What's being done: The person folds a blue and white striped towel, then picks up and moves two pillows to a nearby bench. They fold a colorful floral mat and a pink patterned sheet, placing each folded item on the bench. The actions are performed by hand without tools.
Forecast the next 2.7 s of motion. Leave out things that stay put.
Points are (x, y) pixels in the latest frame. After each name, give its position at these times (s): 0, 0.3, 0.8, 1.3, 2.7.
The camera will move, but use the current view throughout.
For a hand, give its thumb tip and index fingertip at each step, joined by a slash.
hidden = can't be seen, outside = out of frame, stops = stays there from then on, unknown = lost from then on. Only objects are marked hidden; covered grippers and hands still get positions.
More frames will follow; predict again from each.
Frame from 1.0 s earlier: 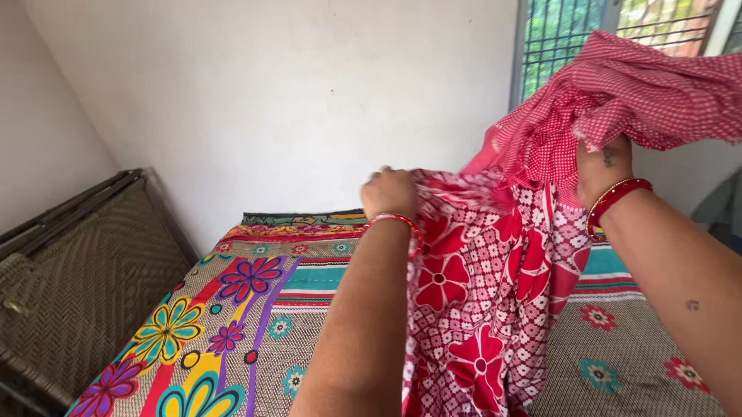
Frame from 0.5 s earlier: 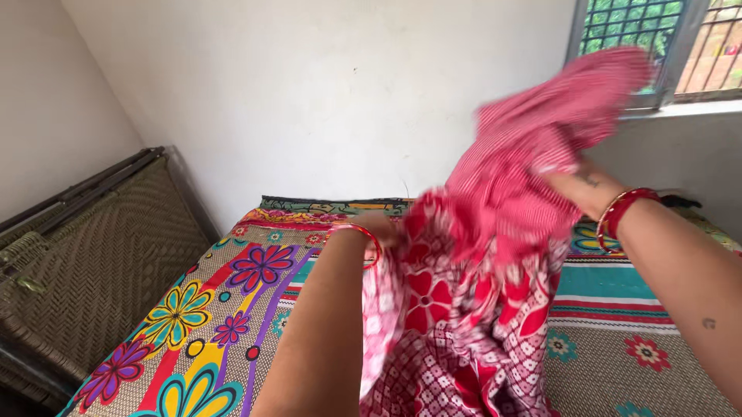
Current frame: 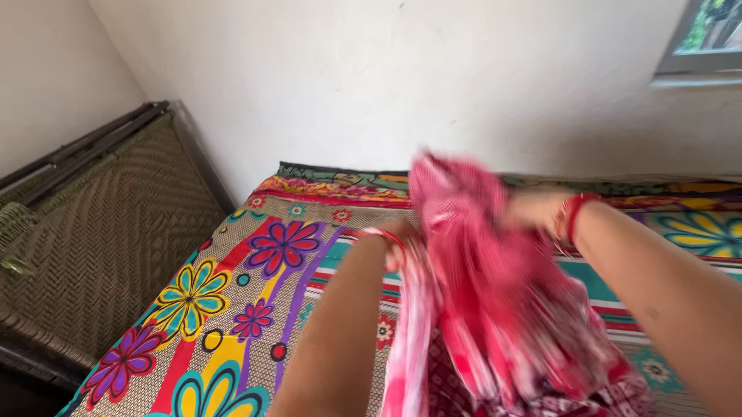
pink floral patterned sheet: (493, 301) (418, 262) (425, 298) (440, 321) (502, 363)
left hand: (363, 167)/(314, 150) (338, 218)/(308, 191) (422, 292)/(422, 258) (513, 356)/(497, 326) (605, 389)/(586, 353)
right hand: (496, 223)/(506, 228) (447, 181)/(466, 161) (475, 253)/(488, 237) (580, 341)/(592, 333) outside

